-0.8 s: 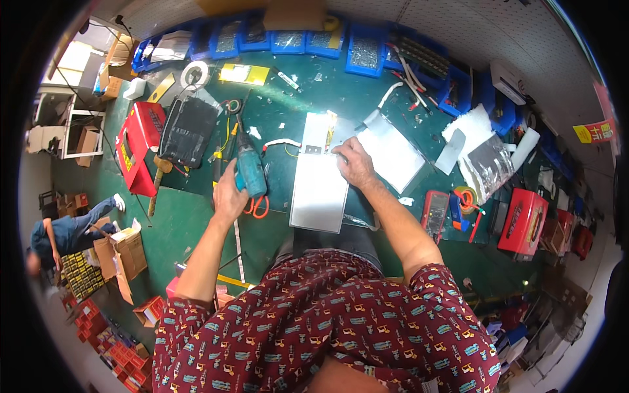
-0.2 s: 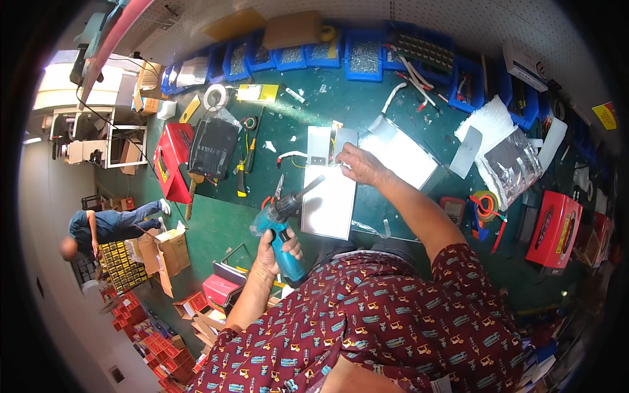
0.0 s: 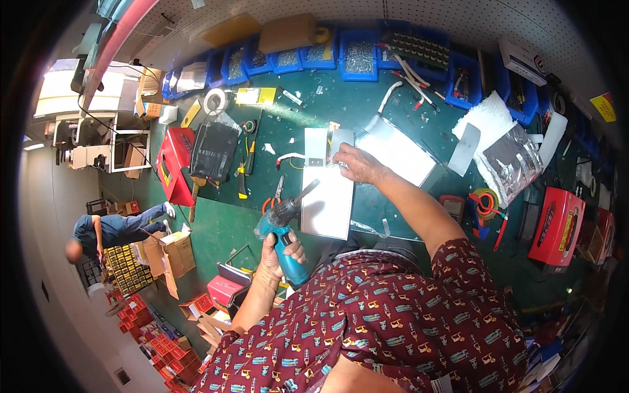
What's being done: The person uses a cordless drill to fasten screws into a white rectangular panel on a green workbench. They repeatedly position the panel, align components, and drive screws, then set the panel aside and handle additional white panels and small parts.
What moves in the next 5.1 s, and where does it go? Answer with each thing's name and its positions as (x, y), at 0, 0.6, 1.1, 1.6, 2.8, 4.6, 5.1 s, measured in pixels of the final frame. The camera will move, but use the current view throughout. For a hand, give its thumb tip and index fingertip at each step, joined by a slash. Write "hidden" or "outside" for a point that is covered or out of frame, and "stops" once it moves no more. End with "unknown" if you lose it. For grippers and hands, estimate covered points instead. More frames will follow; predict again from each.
teal cordless drill: (280, 227) (292, 196) (302, 191) (313, 189) (312, 187) (291, 211) (287, 205)
left hand: (266, 234)/(292, 239) (303, 209)/(297, 194) (312, 205)/(301, 197) (316, 203)/(302, 191) (321, 204)/(310, 196) (306, 224)/(304, 208) (299, 223)/(302, 214)
right hand: (345, 169)/(337, 161) (344, 169)/(335, 161) (342, 170)/(335, 162) (344, 171)/(335, 163) (342, 171)/(335, 164) (383, 188)/(385, 183) (396, 214)/(400, 210)

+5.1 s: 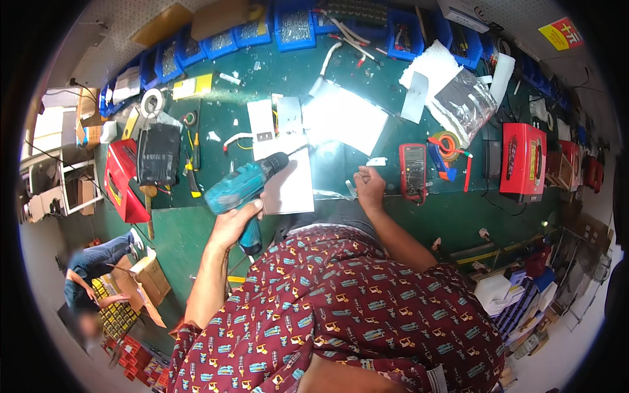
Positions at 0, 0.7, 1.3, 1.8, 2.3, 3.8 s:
teal cordless drill: (243, 187) (249, 193) (246, 201) (242, 215) (240, 215) (235, 242)
left hand: (260, 202)/(261, 193) (230, 192)/(258, 201) (257, 212)/(262, 202) (254, 225)/(254, 214) (254, 224)/(254, 216) (247, 249)/(244, 240)
right hand: (356, 175)/(359, 170) (260, 188)/(253, 171) (316, 168)/(311, 163) (297, 141)/(299, 134) (293, 138)/(293, 135) (250, 89)/(251, 89)

